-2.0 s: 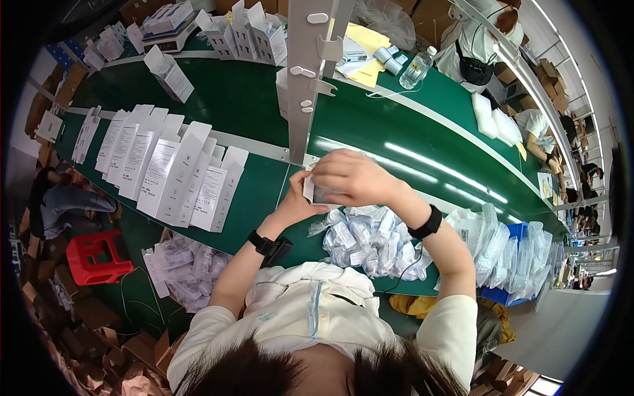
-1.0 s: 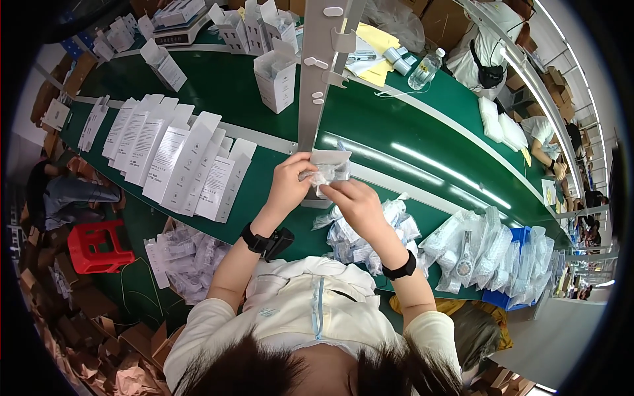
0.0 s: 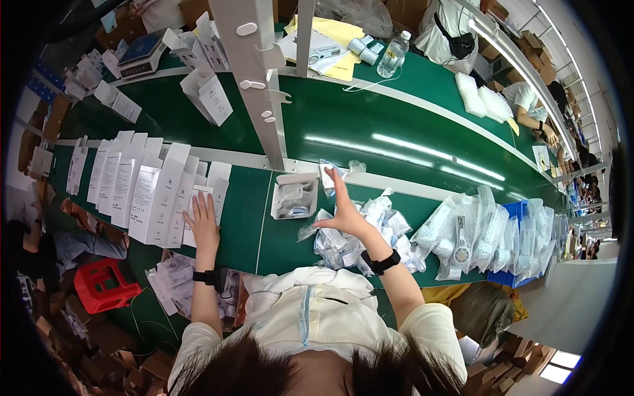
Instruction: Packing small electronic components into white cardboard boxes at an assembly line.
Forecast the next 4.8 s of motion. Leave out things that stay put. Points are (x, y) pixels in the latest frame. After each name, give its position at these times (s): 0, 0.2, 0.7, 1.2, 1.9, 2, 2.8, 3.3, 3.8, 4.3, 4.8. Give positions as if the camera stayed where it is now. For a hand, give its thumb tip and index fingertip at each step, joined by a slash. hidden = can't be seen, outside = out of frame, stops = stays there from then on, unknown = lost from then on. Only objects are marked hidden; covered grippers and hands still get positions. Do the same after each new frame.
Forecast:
white cardboard box: (294, 196) (306, 185) (388, 103) (293, 96) stops
white cardboard box: (206, 203) (251, 215) (260, 223) (284, 205) (299, 189) (299, 186) (281, 207) (285, 204) (276, 202) (400, 121) (367, 115)
white cardboard box: (158, 196) (158, 196) (158, 196) (158, 196) (158, 196) (158, 196) (158, 196) (158, 196) (161, 192) (277, 218) (277, 224)
bubble-wrapped handheld fan: (433, 225) (433, 225) (433, 225) (434, 224) (356, 171) (348, 171) (285, 210) hidden hidden hidden hidden
small bagged accessory: (293, 201) (303, 191) hidden hidden hidden hidden hidden hidden hidden hidden hidden
small bagged accessory: (328, 178) (328, 178) (328, 178) (328, 178) (328, 176) (328, 176) (327, 174) (287, 198) (277, 206) (392, 118) (369, 110)
left hand: (217, 227)/(210, 195) (251, 243)/(241, 207) (261, 228)/(248, 201) (281, 231)/(266, 183) (312, 214)/(289, 185) (312, 213)/(287, 186) (285, 226)/(275, 208) (275, 200)/(267, 198) (165, 201)/(147, 164) (277, 242)/(275, 205) (280, 225)/(275, 190)
right hand: (313, 220)/(331, 172) (305, 212)/(325, 168) (382, 125)/(408, 108) (426, 219)/(439, 214) (355, 172)/(401, 159) (345, 175)/(390, 159) (329, 181)/(333, 165) (291, 220)/(280, 207) (281, 223)/(301, 170) (381, 135)/(424, 118) (453, 225)/(464, 219)

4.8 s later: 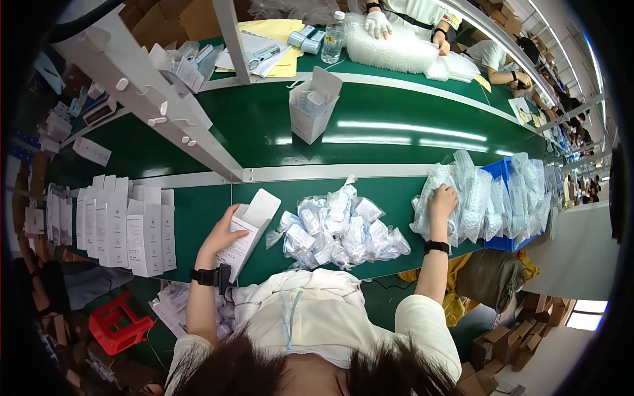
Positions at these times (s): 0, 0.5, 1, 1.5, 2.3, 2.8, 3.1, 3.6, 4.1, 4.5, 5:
white cardboard box: (246, 236) (255, 194) (248, 204) (238, 210) (233, 211) (235, 209) (227, 213) (258, 182) (212, 124) stops
white cardboard box: (145, 234) (145, 234) (145, 234) (145, 234) (145, 234) (145, 234) (145, 234) (157, 232) (244, 242) (249, 212) (259, 198)
bubble-wrapped handheld fan: (436, 201) (337, 186) (242, 189) (243, 214) (234, 211) hidden hidden hidden hidden hidden hidden
bubble-wrapped handheld fan: hidden hidden (408, 188) (408, 188) (408, 188) (408, 188) (408, 188) (408, 188) (408, 188) (406, 192) (278, 178)
small bagged accessory: hidden hidden hidden (368, 209) (294, 223) (216, 227) (216, 223) (252, 188) (314, 100) stops
left hand: (248, 236)/(238, 203) (265, 217)/(243, 188) (276, 219)/(240, 204) (255, 226)/(236, 208) (238, 207)/(230, 206) (237, 209)/(232, 205) (233, 211)/(228, 206) (172, 247)/(149, 219) (242, 240)/(221, 208) (244, 234)/(228, 197) (265, 224)/(245, 205)
right hand: (435, 199)/(444, 190) (388, 158)/(401, 137) (259, 205)/(252, 180) (374, 210)/(375, 199) (316, 203)/(317, 190) (253, 238)/(245, 228) (259, 242)/(245, 232) (264, 212)/(277, 160) (366, 143)/(392, 118) (410, 183)/(427, 172) (306, 160)/(322, 144)

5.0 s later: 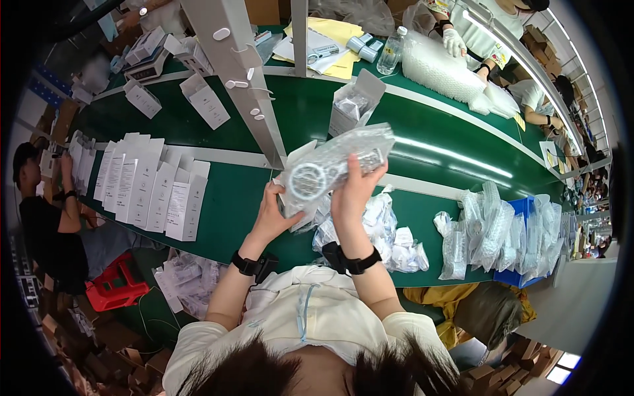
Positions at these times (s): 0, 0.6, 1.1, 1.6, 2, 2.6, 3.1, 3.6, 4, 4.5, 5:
white cardboard box: (297, 188) (271, 188) (260, 199) (267, 197) (262, 199) (370, 116) (344, 110) stops
white cardboard box: (186, 203) (186, 203) (186, 203) (186, 203) (186, 203) (259, 222) (265, 226) (299, 193) (291, 197) (286, 202) (282, 213)
bubble-wrapped handheld fan: (335, 168) (275, 192) (261, 204) hidden hidden hidden hidden hidden hidden hidden hidden
bubble-wrapped handheld fan: (453, 250) (453, 250) (453, 250) (453, 250) (453, 250) (453, 250) (458, 248) (452, 233) (334, 168) (286, 207) (275, 215)
small bagged accessory: hidden (354, 208) (347, 211) (261, 202) (262, 203) (372, 118) (346, 106) (346, 106) (346, 106) (346, 106) hidden
small bagged accessory: hidden hidden hidden hidden hidden hidden hidden hidden hidden (376, 204) (359, 206)
left hand: (300, 214)/(285, 191) (271, 216)/(248, 199) (267, 219)/(250, 199) (254, 198)/(247, 197) (224, 193)/(217, 184) (262, 251)/(243, 214) (264, 223)/(247, 196) (300, 221)/(287, 190) (307, 214)/(280, 193) (293, 228)/(268, 201) (272, 213)/(264, 208)
right hand: (358, 159)/(373, 147) (355, 209)/(357, 193) (345, 219)/(345, 210) (269, 213)/(271, 209) (269, 221)/(264, 191) (351, 135)/(390, 105) (449, 235)/(453, 236) (449, 238)/(468, 226) (347, 173)/(381, 154) (371, 198)/(377, 185) (360, 206)/(368, 197)

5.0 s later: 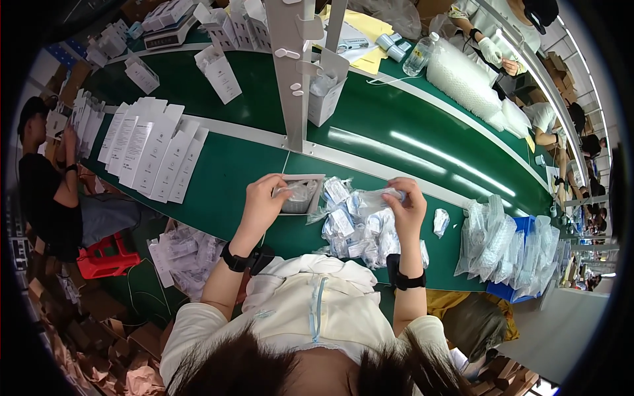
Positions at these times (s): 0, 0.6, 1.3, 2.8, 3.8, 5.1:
white cardboard box: (300, 195) (323, 185) (391, 99) hidden (233, 16) (233, 16)
white cardboard box: hidden hidden (150, 147) (173, 152) (288, 119) (315, 116)
bubble-wrapped handheld fan: hidden hidden hidden hidden (534, 249) (305, 117)
small bagged accessory: (379, 199) (318, 189) hidden hidden hidden hidden
small bagged accessory: (441, 222) (441, 222) (441, 222) (441, 222) (441, 222) (429, 238)
left hand: (291, 193)/(284, 186) (303, 175)/(297, 170) (92, 187)/(86, 184) (100, 133)/(98, 118) (277, 161)/(256, 101) (301, 136)/(291, 106)
right hand: (380, 199)/(389, 191) (316, 212)/(342, 166) (397, 114)/(421, 103) (155, 147)/(184, 131) (508, 239)/(540, 219) (430, 227)/(444, 214)

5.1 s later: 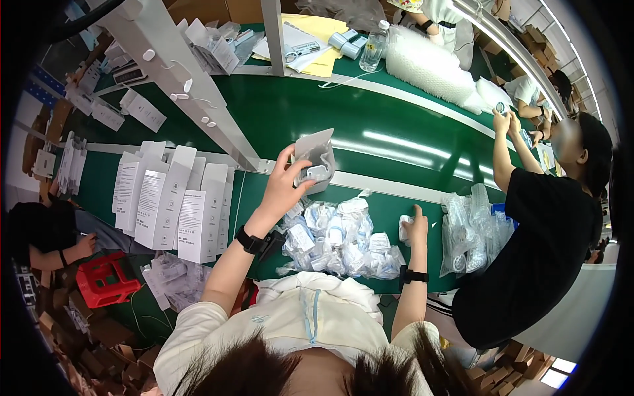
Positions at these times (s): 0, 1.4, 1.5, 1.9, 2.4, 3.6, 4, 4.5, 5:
white cardboard box: (314, 162) (398, 110) (409, 116) (276, 92) stops
white cardboard box: (201, 216) (261, 215) (272, 219) (271, 221) (271, 200) (302, 160) (311, 160) (307, 156) (335, 141)
bubble-wrapped handheld fan: hidden hidden hidden (483, 220) (453, 208) (304, 161) (313, 157) hidden hidden
small bagged accessory: (406, 229) (383, 111) (391, 116) (384, 114) hidden hidden hidden hidden hidden
small bagged accessory: hidden hidden hidden hidden hidden (354, 203) (365, 188) (308, 151) (309, 149)
left hand: (315, 184)/(305, 164) (258, 232)/(264, 200) (267, 233)/(270, 202) (252, 219)/(245, 203) (266, 222)/(250, 180) (306, 185)/(276, 162) (310, 170)/(303, 153) (292, 157)/(286, 147) (226, 233)/(215, 207)
right hand: (406, 221)/(414, 209) (372, 122)/(407, 106) (383, 129)/(414, 112) (481, 201)/(487, 201) (456, 192)/(465, 174) (357, 196)/(362, 184) (367, 192)/(373, 183) (315, 186)/(305, 172) (320, 160)/(331, 126)

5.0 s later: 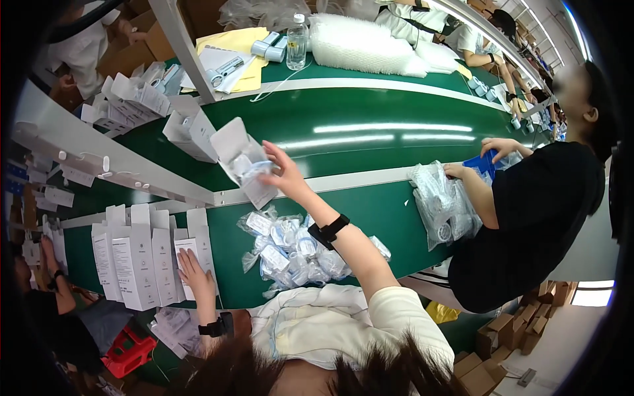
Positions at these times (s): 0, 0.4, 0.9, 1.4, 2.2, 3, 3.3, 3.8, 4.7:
white cardboard box: (190, 131) (190, 131) (190, 131) (190, 131) (126, 152) (119, 155) (110, 164) (85, 192) (85, 192)
white cardboard box: (244, 163) (213, 144) (200, 142) (204, 110) (182, 116) stops
white cardboard box: (195, 255) (219, 248) (222, 252) (222, 244) (220, 257) (220, 257) (220, 257) (223, 255) (216, 241)
bubble-wrapped handheld fan: hidden hidden hidden hidden (427, 182) (426, 186) (416, 183) (330, 205) (198, 237)
left hand: (207, 274)/(187, 252) (233, 272)/(219, 250) (238, 273)/(224, 252) (217, 269)/(202, 250) (131, 130)/(131, 136) (121, 164)/(121, 167) (101, 198)/(99, 198) (220, 245)/(202, 224) (241, 245)/(205, 237)
right hand: (261, 179)/(267, 139) (233, 177)/(241, 143) (215, 169)/(222, 146) (239, 145)/(246, 120) (346, 166)/(347, 155) (418, 193)/(430, 177) (412, 191)/(423, 170) (352, 181)/(343, 165) (233, 219)/(211, 209)

